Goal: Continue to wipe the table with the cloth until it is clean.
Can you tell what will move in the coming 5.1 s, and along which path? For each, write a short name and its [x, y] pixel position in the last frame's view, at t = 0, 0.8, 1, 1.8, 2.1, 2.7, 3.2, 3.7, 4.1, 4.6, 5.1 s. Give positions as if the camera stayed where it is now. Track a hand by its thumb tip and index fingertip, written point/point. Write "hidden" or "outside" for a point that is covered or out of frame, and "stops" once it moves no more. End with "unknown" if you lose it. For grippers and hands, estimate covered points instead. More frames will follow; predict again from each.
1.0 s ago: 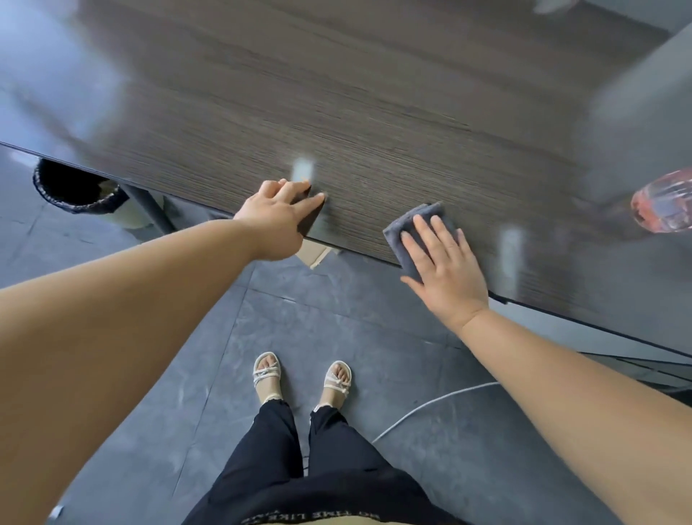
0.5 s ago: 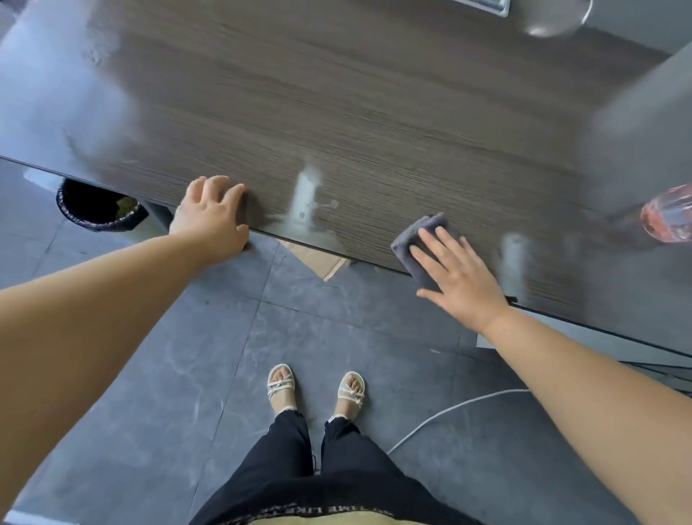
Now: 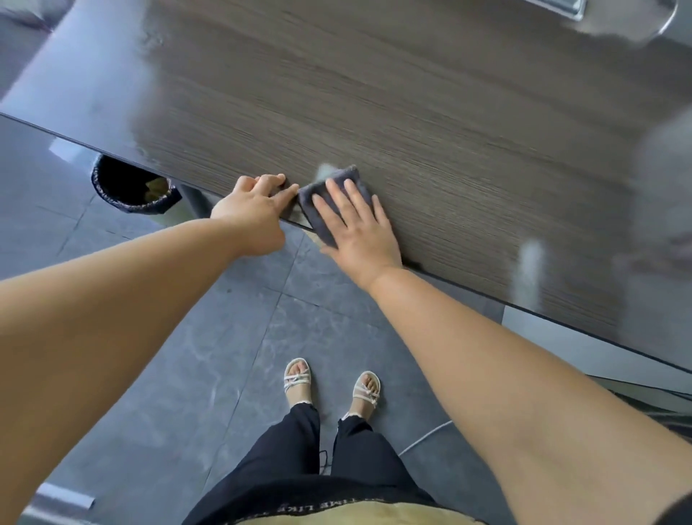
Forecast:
gray folded cloth: [334, 203] [310, 197] [377, 223] [281, 184] [151, 135] [121, 123] [202, 154] [296, 191] [445, 246] [587, 298] [667, 320]
left hand: [278, 221]/[296, 174] [216, 178]/[240, 159] [191, 187]/[199, 147] [89, 150]/[107, 110] [72, 140]/[95, 113] [33, 136]/[54, 116] [125, 159]/[141, 135] [241, 194]/[255, 170] [407, 252]/[413, 237] [548, 293]/[547, 281] [676, 288]/[635, 299]
right hand: [321, 251]/[319, 197] [303, 245]/[295, 187] [363, 256]/[366, 211] [268, 222]/[261, 169] [141, 179]/[129, 124] [104, 158]/[93, 103] [188, 197]/[185, 141] [287, 228]/[283, 179] [429, 282]/[434, 237] [561, 334]/[579, 289] [666, 344]/[667, 299]

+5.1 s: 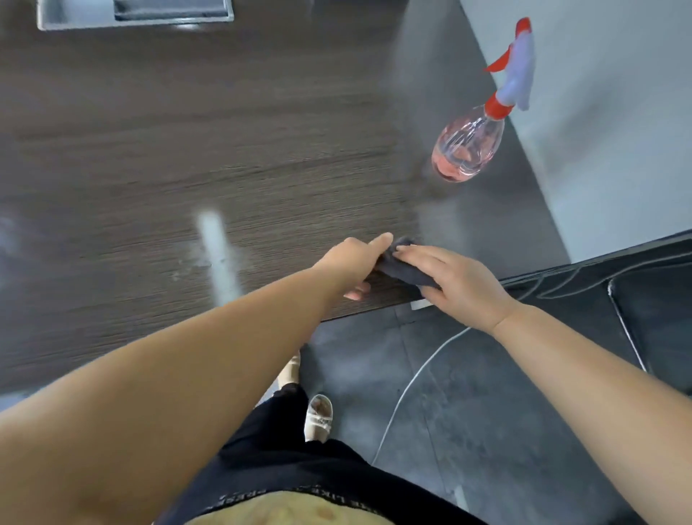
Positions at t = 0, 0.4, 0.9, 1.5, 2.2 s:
gray folded cloth: [407, 265] [341, 161] [349, 155] [371, 108] [324, 7]
pink spray bottle with red trigger: [481, 128] [481, 128] [481, 128] [476, 131] outside
left hand: [391, 238]/[381, 258] [333, 152]/[343, 136] [336, 127]/[332, 123] [366, 92]/[357, 82] [302, 1]/outside
right hand: [421, 284]/[397, 247] [343, 197]/[377, 131] [389, 151]/[384, 154] [440, 129]/[486, 119] [375, 4]/outside

